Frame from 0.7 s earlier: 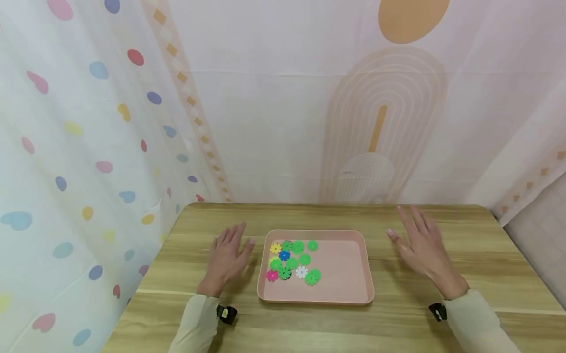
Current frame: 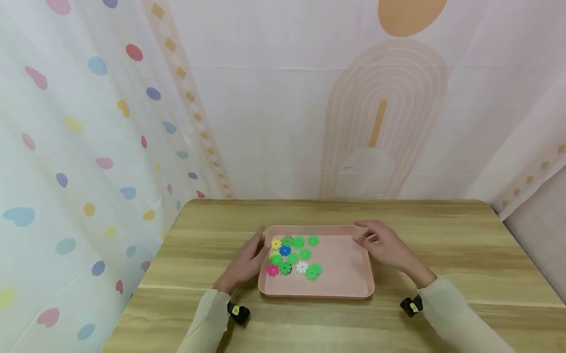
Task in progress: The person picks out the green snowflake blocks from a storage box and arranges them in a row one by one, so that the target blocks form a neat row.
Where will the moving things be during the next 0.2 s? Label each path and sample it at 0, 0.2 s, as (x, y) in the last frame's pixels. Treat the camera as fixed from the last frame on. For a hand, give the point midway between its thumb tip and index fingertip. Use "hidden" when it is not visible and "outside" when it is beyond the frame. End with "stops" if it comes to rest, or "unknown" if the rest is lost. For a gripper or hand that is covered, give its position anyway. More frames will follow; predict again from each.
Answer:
right hand: (340, 230) (325, 239)

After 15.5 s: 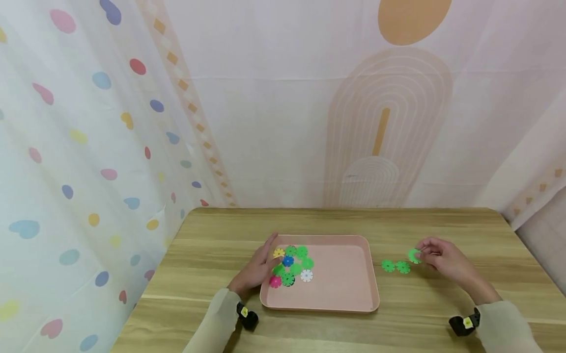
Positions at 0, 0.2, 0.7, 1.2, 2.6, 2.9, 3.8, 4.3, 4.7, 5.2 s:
right hand: (400, 252) (404, 255) (404, 262) (404, 262) (392, 247) (373, 239) (311, 252) (298, 258) (294, 261) (295, 262)

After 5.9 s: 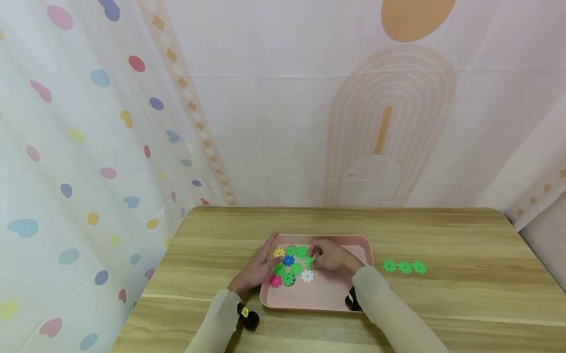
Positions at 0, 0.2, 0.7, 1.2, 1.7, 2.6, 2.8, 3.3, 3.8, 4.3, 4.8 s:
green snowflake block: (310, 262) (310, 262) (314, 265) (320, 260) (339, 247) (410, 249) (430, 255) (440, 264) (434, 267) stops
right hand: (297, 261) (298, 260) (301, 261) (308, 256) (326, 244) (397, 244) (414, 251) (425, 260) stops

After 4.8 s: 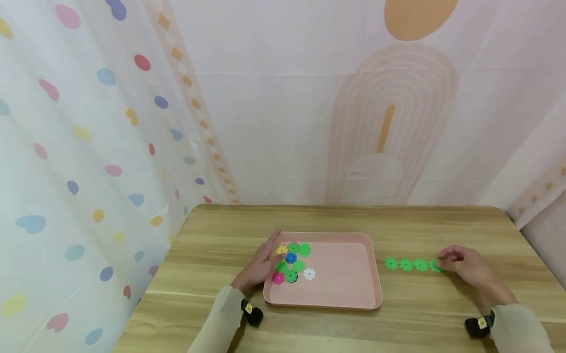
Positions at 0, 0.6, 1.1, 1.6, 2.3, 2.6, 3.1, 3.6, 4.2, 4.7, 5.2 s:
right hand: (423, 259) (400, 243) (363, 229) (333, 233) (298, 247) (291, 247) (292, 252) (293, 254) (294, 255) (297, 254) (303, 247)

